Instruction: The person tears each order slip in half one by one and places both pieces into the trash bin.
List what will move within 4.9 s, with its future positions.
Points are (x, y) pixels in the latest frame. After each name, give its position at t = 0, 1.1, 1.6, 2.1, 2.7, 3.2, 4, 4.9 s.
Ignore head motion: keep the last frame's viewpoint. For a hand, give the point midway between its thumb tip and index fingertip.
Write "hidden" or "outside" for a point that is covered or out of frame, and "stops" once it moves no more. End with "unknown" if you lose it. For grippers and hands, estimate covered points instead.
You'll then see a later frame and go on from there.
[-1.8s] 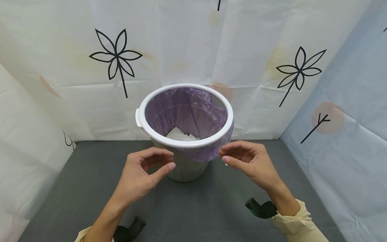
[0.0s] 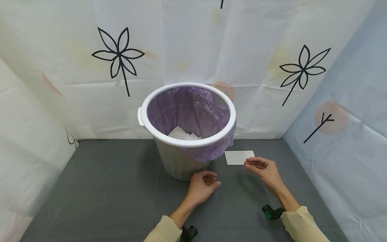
white lined paper order slip: (239, 157) (239, 157) (240, 156) (240, 156) (242, 161) (244, 164) (246, 171) (246, 177)
left hand: (218, 181) (227, 161) (226, 155) (228, 158) unknown
right hand: (246, 164) (254, 154) (250, 155) (249, 156) (250, 160) (250, 162) (250, 164) (251, 170)

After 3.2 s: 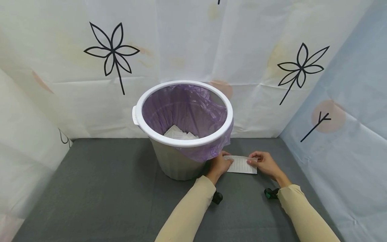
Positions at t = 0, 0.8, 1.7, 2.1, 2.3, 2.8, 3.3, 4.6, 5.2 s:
white lined paper order slip: (241, 165) (242, 172) (240, 179) (234, 183) (228, 185) (208, 187) (195, 181) (189, 165) (187, 167)
left hand: (231, 158) (234, 165) (232, 170) (226, 174) (220, 177) (200, 179) (186, 173) (186, 155) (187, 157)
right hand: (248, 161) (247, 164) (248, 170) (243, 174) (238, 176) (220, 177) (208, 170) (192, 155) (190, 157)

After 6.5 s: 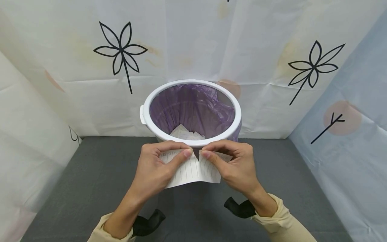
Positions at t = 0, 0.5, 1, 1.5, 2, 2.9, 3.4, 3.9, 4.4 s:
white lined paper order slip: (193, 168) (184, 166) (174, 164) (166, 160) (153, 140) (156, 94) (169, 78) (173, 77) (176, 77)
smaller torn half of order slip: hidden (214, 164) (215, 160) (223, 154) (234, 142) (241, 102) (229, 86) (218, 80) (213, 78)
left hand: (191, 154) (184, 150) (180, 148) (171, 143) (158, 123) (161, 76) (173, 60) (177, 59) (180, 60)
right hand: (202, 154) (207, 149) (210, 145) (217, 141) (229, 127) (234, 83) (219, 67) (207, 63) (201, 61)

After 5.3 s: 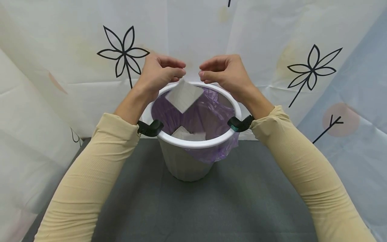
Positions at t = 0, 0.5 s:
white lined paper order slip: (184, 96) (189, 136)
right hand: (199, 71) (207, 70)

